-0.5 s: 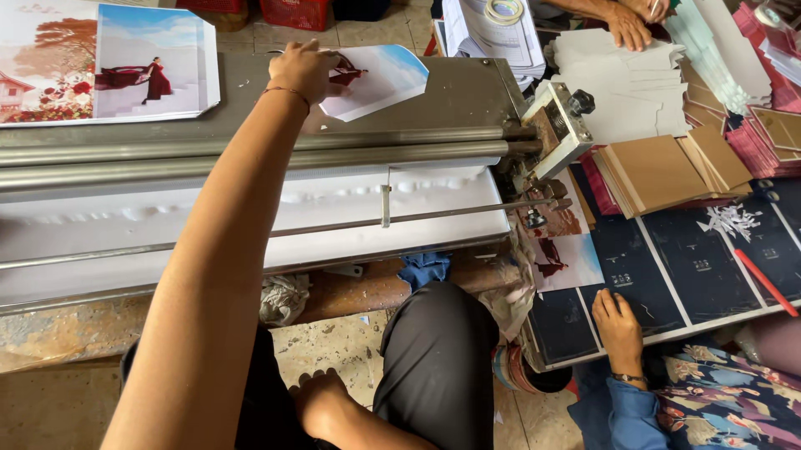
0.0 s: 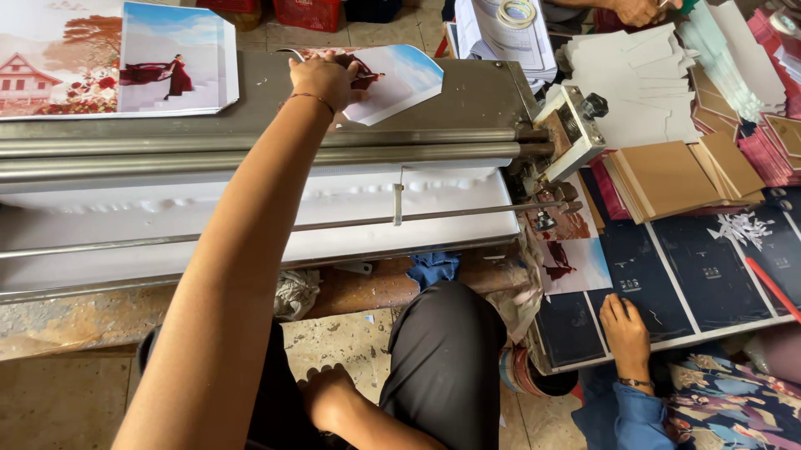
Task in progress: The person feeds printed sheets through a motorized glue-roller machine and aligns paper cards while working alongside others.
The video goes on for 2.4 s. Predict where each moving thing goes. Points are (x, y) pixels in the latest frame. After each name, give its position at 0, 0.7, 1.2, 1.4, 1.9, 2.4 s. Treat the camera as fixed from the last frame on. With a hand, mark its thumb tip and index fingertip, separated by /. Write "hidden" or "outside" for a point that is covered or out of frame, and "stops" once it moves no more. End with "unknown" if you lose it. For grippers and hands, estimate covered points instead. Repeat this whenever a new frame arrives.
printed sheet with woman in red dress and house: (367, 70) (370, 76) (373, 86) (378, 97) (385, 120) (386, 139)
left hand: (383, 100)/(365, 70) (392, 120)/(366, 92) (395, 122)/(363, 125) (407, 125)/(367, 128) (379, 94)/(358, 73) (285, 56)/(278, 54)
right hand: (306, 413)/(305, 400) (310, 413)/(304, 400) (324, 403)/(311, 391) (329, 366)/(323, 353) (426, 239)/(436, 214) (434, 235)/(428, 231)

